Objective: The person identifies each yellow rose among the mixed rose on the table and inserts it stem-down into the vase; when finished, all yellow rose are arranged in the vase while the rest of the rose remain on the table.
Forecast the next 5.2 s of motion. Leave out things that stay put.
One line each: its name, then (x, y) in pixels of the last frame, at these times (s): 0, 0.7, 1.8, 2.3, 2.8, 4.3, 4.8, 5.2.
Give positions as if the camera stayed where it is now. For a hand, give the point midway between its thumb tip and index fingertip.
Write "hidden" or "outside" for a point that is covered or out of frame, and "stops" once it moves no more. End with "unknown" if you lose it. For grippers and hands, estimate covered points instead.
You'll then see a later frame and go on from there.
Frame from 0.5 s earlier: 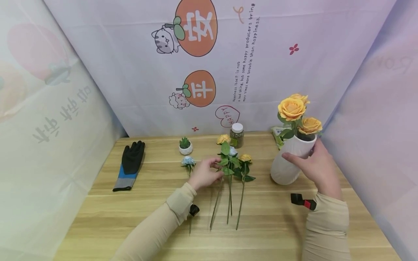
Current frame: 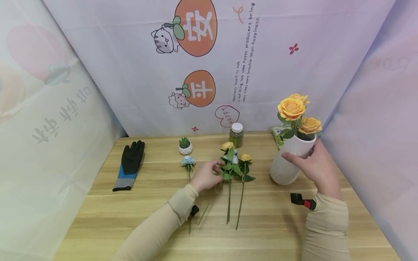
yellow rose: (224, 167) (221, 169) (221, 166) (223, 167) (222, 168) (281, 76) stops
left hand: (228, 171) (225, 175) (231, 180) (230, 178) (227, 175) (288, 99) (296, 94) (296, 95)

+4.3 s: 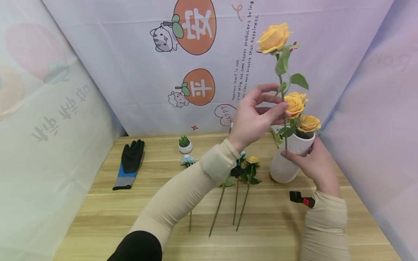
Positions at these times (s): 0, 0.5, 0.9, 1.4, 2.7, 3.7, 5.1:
yellow rose: (280, 74) (282, 74) (283, 75) (281, 90) (285, 113) (288, 116) (288, 116)
left hand: (287, 97) (295, 92) (295, 93) (292, 104) (296, 131) (275, 135) (251, 181)

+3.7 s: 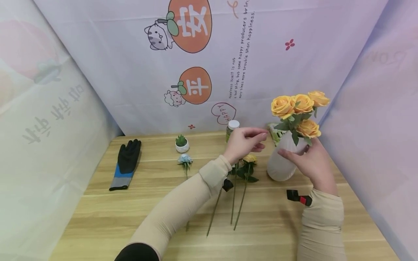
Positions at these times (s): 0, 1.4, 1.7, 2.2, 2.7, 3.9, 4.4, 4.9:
yellow rose: (247, 177) (247, 177) (247, 177) (246, 177) (246, 177) (242, 151) (239, 114) (248, 89)
left hand: (272, 134) (249, 180) (252, 178) (252, 182) (250, 181) (246, 155) (249, 129) (265, 101)

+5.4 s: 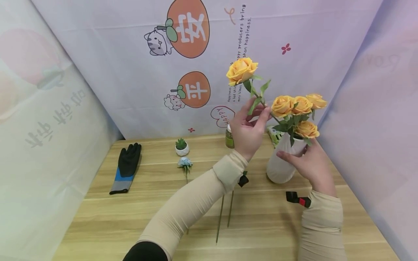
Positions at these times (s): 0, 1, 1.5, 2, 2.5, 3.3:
yellow rose: (255, 94) (271, 104) (278, 108) stops
left hand: (270, 103) (284, 114) (291, 126) (291, 126) (274, 129) (224, 146)

